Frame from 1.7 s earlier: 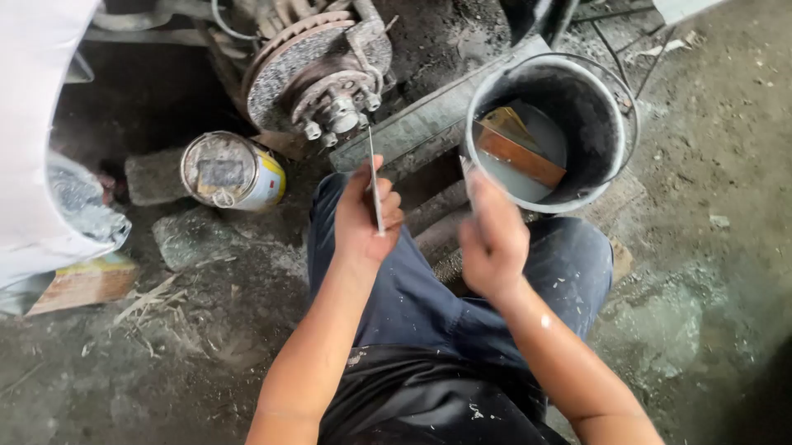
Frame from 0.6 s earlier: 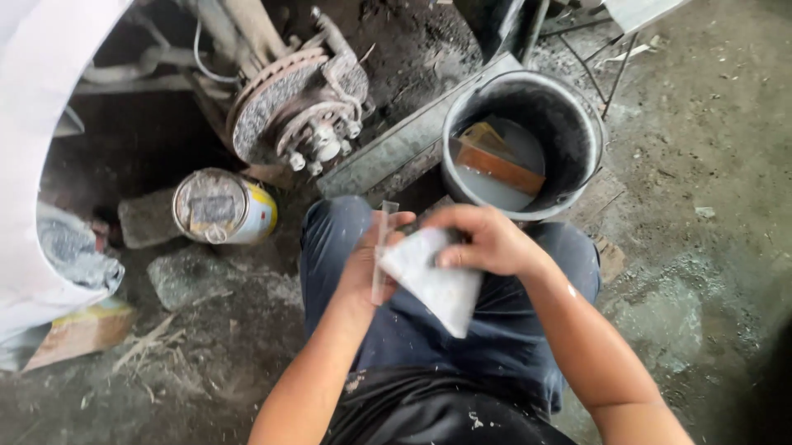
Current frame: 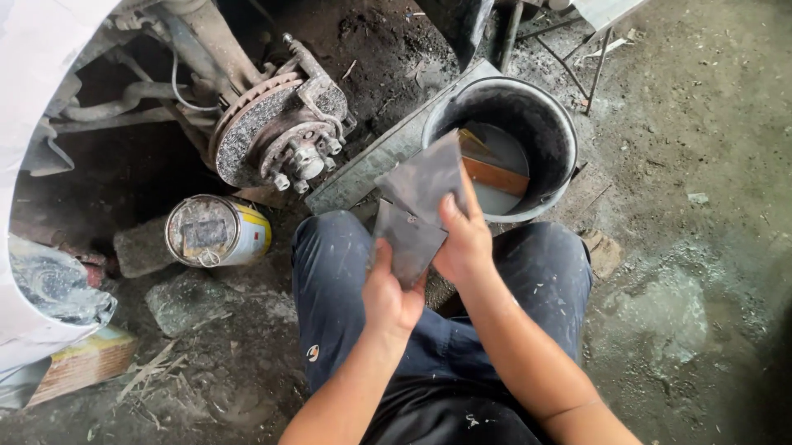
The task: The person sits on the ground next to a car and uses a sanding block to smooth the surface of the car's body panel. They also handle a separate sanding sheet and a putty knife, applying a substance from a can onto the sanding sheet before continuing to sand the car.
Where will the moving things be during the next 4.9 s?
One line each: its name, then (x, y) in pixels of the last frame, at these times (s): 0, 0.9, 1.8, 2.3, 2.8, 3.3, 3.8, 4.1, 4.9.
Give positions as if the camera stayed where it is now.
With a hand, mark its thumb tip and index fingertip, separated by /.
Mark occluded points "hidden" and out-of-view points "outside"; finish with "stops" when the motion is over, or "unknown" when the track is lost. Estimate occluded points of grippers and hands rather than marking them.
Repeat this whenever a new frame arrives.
small metal putty spreader: (406, 245) (331, 214) (333, 237) (340, 241) (337, 238) (357, 233) (313, 204) (401, 247) (375, 240)
large metal putty spreader: (427, 180) (427, 204) outside outside (419, 21) (382, 185) (414, 186) (434, 187) (420, 245)
left hand: (381, 241)/(388, 230) (305, 210)/(307, 195) (311, 234)/(314, 221) (319, 237)/(324, 225) (317, 235)/(325, 226) (330, 234)/(339, 224) (293, 211)/(288, 194) (374, 241)/(378, 234) (350, 235)/(353, 221)
right hand: (447, 199)/(450, 159) (434, 221)/(435, 182) outside outside (438, 22)/(446, 6) (392, 219)/(389, 171) (408, 261)/(391, 230) (485, 205)/(440, 169) (444, 256)/(415, 223)

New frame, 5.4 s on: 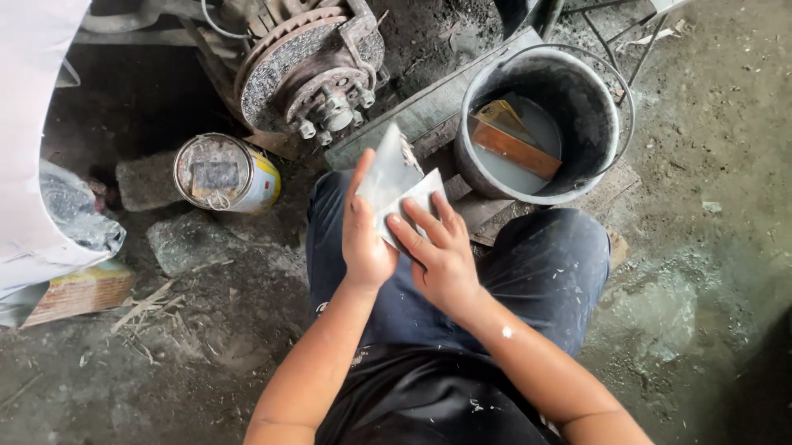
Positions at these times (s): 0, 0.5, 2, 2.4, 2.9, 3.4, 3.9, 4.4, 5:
small metal putty spreader: (390, 171) (397, 235) (383, 213) (391, 207) (411, 163) (407, 152) (400, 191) (371, 177) (360, 170)
large metal putty spreader: (415, 208) (481, 134) hidden outside (435, 186) (421, 182) (479, 111) (418, 167) (366, 265)
left hand: (353, 201)/(368, 156) (385, 229)/(404, 223) (356, 203)/(370, 198) (364, 195)/(378, 189) (388, 174)/(401, 161) (397, 171)/(402, 149) (393, 203)/(398, 181) (377, 210)/(384, 184) (348, 164)/(385, 157)
right hand: (415, 251)/(392, 220) (485, 151)/(500, 98) outside outside (448, 194)/(448, 170) (414, 193)/(405, 161) (476, 135)/(484, 94) (438, 213)/(426, 165) (380, 285)/(353, 273)

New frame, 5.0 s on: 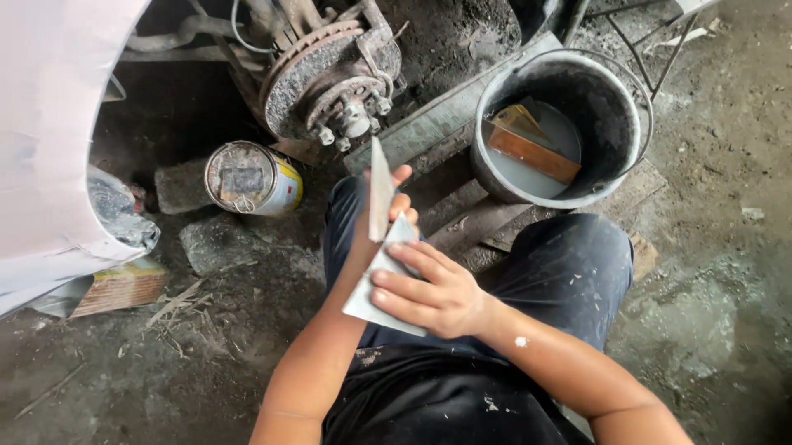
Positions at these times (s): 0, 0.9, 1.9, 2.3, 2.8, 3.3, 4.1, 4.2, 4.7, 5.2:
small metal putty spreader: (380, 188) (382, 231) (415, 171) (413, 166) (431, 235) (420, 176) (421, 249) (420, 247) (461, 194) (429, 225)
large metal putty spreader: (389, 282) (461, 246) (417, 233) (422, 227) (516, 149) (455, 225) (449, 282) (446, 281) (446, 248) (476, 176)
left hand: (369, 182)/(405, 174) (375, 212)/(408, 211) (404, 208)/(407, 187) (401, 209)/(402, 179) (405, 256)/(413, 237) (397, 208)/(400, 182) (414, 226)/(413, 218) (410, 226)/(409, 221) (338, 240)/(302, 216) (425, 243)/(427, 211)
right hand: (402, 302)/(377, 290) (471, 240)/(470, 184) (423, 249)/(409, 210) (423, 246)/(417, 204) (544, 151)/(572, 118) (472, 218)/(473, 201) (432, 255)/(450, 252) (432, 253)/(448, 251) (479, 208)/(464, 203) (494, 197)/(465, 185)

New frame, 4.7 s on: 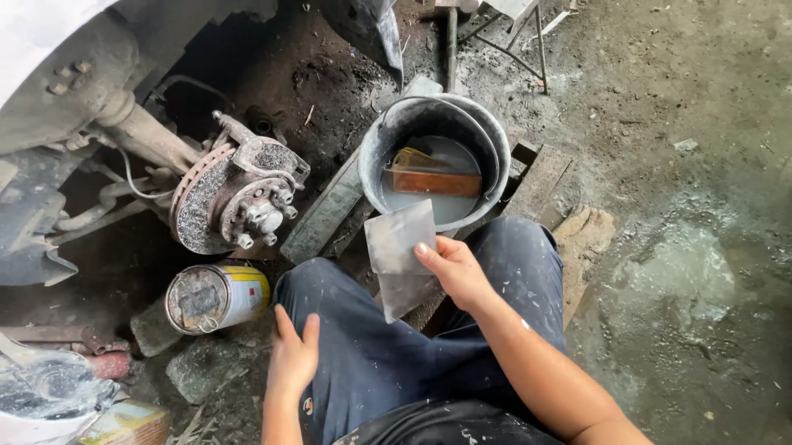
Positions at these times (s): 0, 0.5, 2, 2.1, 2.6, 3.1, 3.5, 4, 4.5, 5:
small metal putty spreader: (401, 239) (375, 279) (354, 258) (356, 254) (341, 268) (352, 288) (358, 261) (357, 269) (371, 262) (350, 276)
large metal putty spreader: (406, 292) (400, 221) (362, 307) (374, 293) (354, 275) (406, 245) (353, 307) (357, 324) (359, 335) (376, 277)
left hand: (314, 317)/(276, 306) (377, 298)/(369, 267) (354, 299)/(352, 230) (366, 305)/(352, 232) (348, 306)/(341, 242) (305, 296)/(353, 257) (325, 316)/(356, 249) (337, 331)/(357, 250) (392, 299)/(366, 249) (365, 296)/(348, 252)
right hand: (420, 246)/(408, 245) (421, 235)/(396, 231) (374, 318)/(345, 284) (383, 303)/(356, 268) (372, 292)/(355, 262) (406, 252)/(393, 212) (376, 326)/(342, 293) (380, 340)/(346, 307) (386, 336)/(346, 305) (391, 303)/(356, 272)

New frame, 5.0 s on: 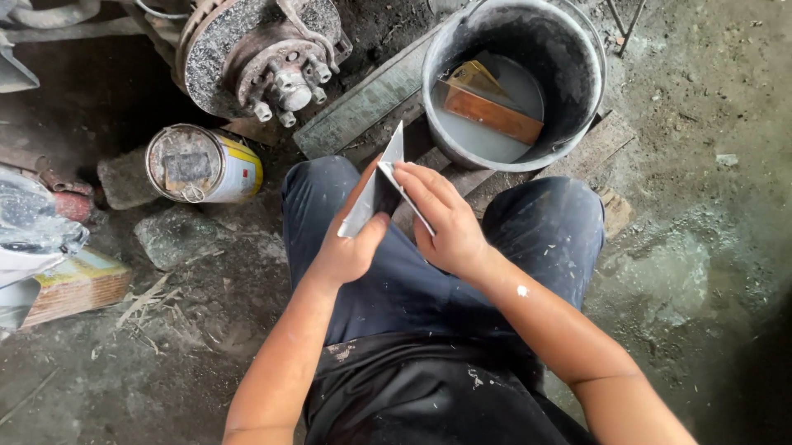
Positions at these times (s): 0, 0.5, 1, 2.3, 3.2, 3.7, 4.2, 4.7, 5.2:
small metal putty spreader: (374, 189) (392, 213) (374, 166) (405, 202) (407, 150) (334, 140) (398, 168) (372, 178) (391, 153)
large metal putty spreader: (406, 198) (495, 116) (418, 192) (423, 232) (435, 142) (457, 173) (422, 148) (411, 186) (392, 187)
left hand: (384, 216)/(379, 162) (383, 237)/(397, 194) (373, 190)/(370, 146) (380, 191)/(371, 196) (402, 196)/(413, 137) (286, 153)/(328, 81) (410, 182)/(395, 124) (358, 165)/(364, 149) (350, 174)/(384, 132)
right hand: (412, 230)/(388, 186) (500, 122)/(541, 64) (442, 193)/(431, 178) (434, 179)/(425, 187) (466, 152)/(432, 146) (457, 197)/(478, 164) (434, 153)/(427, 126) (428, 215)/(417, 179) (392, 204)/(386, 161)

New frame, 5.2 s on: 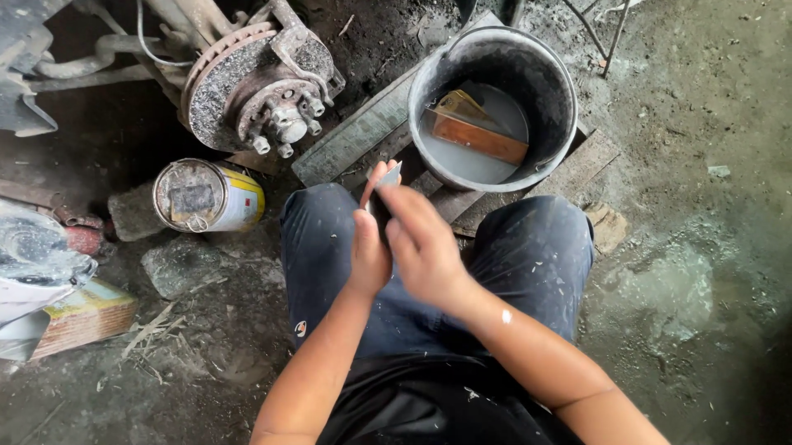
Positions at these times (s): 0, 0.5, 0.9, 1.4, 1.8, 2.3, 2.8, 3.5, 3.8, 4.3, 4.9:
small metal putty spreader: (385, 188) (410, 233) (404, 207) (395, 211) (405, 218) (423, 227) (456, 174) (378, 181) (443, 191) (507, 167) (461, 155)
large metal putty spreader: (385, 222) (480, 133) (452, 165) (430, 263) (443, 259) (455, 257) (472, 235) (427, 275) (467, 246) (507, 231) hidden
left hand: (345, 210)/(378, 168) (411, 247)/(419, 221) (397, 216)/(400, 186) (371, 202)/(359, 188) (413, 208)/(384, 178) (398, 224)/(393, 224) (326, 214)/(304, 178) (477, 271)/(480, 167) (378, 154)/(350, 101) (393, 198)/(384, 202) (495, 249)/(502, 165)
right hand: (386, 238)/(379, 198) (503, 121)/(516, 91) (476, 158)/(483, 149) (428, 218)/(437, 220) (432, 230)/(445, 228) (450, 227)/(453, 221) (492, 179)/(487, 181) (444, 208)/(437, 202) (476, 201)/(490, 203) (543, 176)/(538, 181) (491, 190)/(484, 194)

